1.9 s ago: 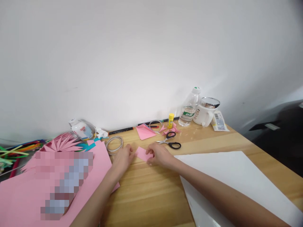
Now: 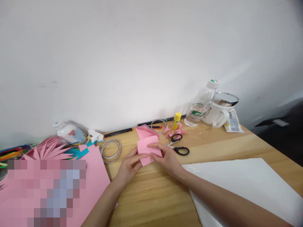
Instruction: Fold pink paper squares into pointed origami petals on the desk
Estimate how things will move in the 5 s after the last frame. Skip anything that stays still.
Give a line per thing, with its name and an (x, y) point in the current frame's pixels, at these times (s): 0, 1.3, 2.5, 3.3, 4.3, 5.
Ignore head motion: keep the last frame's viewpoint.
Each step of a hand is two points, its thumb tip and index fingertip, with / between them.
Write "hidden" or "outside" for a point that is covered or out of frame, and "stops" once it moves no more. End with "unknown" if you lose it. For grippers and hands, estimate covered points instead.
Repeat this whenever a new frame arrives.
left hand: (144, 162)/(151, 156) (144, 157)/(144, 156) (146, 158)/(143, 159) (146, 157)/(142, 160) (146, 157)/(141, 160) (144, 156)/(142, 157)
right hand: (152, 154)/(148, 147) (146, 163)/(152, 136) (146, 163)/(144, 150) (146, 164)/(143, 152) (147, 165)/(144, 153) (147, 160)/(146, 155)

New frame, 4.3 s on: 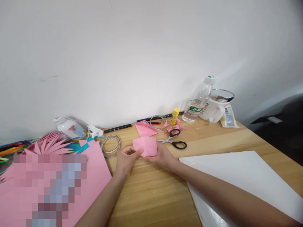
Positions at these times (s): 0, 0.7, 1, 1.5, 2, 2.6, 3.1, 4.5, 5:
small pink paper square: (145, 146) (145, 144) (143, 144) (143, 145) (144, 143) (144, 143) (143, 143) (136, 144) (138, 142)
left hand: (144, 150)/(140, 153) (143, 149)/(141, 150) (145, 152)/(142, 150) (143, 150)/(140, 149) (144, 152)/(142, 149) (140, 150)/(137, 145) (143, 149)/(145, 147) (133, 145)/(132, 147) (136, 145)/(136, 139)

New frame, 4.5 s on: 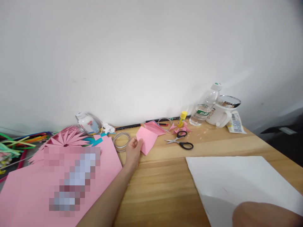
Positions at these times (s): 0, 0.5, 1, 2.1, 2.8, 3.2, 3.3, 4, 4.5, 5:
small pink paper square: (146, 139) (148, 138) (153, 142) (156, 140) stops
left hand: (144, 139)/(142, 142) (147, 140)/(146, 135) (151, 143)/(152, 138) (156, 147)/(157, 145) (156, 146)/(158, 147) (157, 146)/(159, 149) (157, 145)/(158, 151) (157, 145)/(157, 151) (159, 152)/(159, 151) (158, 149)/(159, 151)

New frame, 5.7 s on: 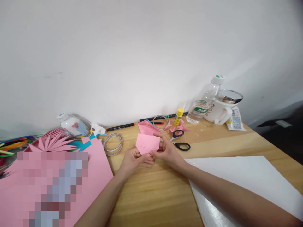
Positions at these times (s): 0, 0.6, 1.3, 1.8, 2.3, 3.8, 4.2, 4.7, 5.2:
left hand: (152, 155)/(152, 155) (152, 157)/(152, 155) (151, 156)/(150, 155) (151, 156)/(148, 151) (149, 155)/(147, 149) (145, 147)/(145, 146) (138, 143)/(140, 141) (141, 145)/(143, 143) (141, 146)/(144, 144)
right hand: (150, 153)/(153, 135) (152, 155)/(153, 134) (151, 156)/(153, 133) (153, 155)/(152, 134) (152, 149)/(153, 135) (154, 147)/(153, 145) (151, 152)/(145, 146) (147, 160)/(143, 154) (147, 157)/(148, 156)

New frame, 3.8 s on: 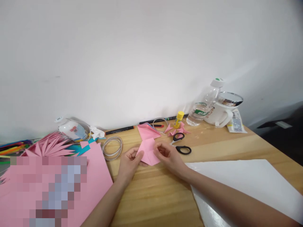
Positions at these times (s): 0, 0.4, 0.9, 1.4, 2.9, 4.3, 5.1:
left hand: (145, 152)/(146, 150) (139, 147)/(140, 145) (142, 149)/(144, 147) (141, 150)/(144, 148) (148, 154)/(149, 155) (154, 162)/(152, 156) (154, 162)/(153, 159)
right hand: (155, 152)/(154, 149) (151, 156)/(145, 150) (148, 165)/(143, 159) (147, 162)/(149, 161) (151, 156)/(151, 155) (152, 157)/(152, 151) (152, 160)/(155, 145)

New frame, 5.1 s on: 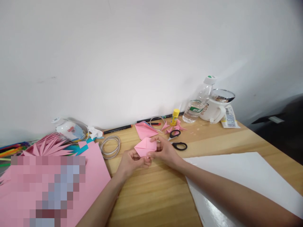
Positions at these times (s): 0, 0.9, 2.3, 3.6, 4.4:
small pink paper square: (146, 147) (144, 146) (142, 153) (144, 148) (144, 147)
left hand: (151, 159)/(150, 156) (141, 151)/(140, 151) (143, 150)/(141, 145) (144, 155)/(143, 144) (149, 158)/(147, 149)
right hand: (148, 156)/(151, 143) (150, 149)/(149, 138) (146, 165)/(144, 160) (147, 160)/(147, 156) (148, 154)/(150, 150)

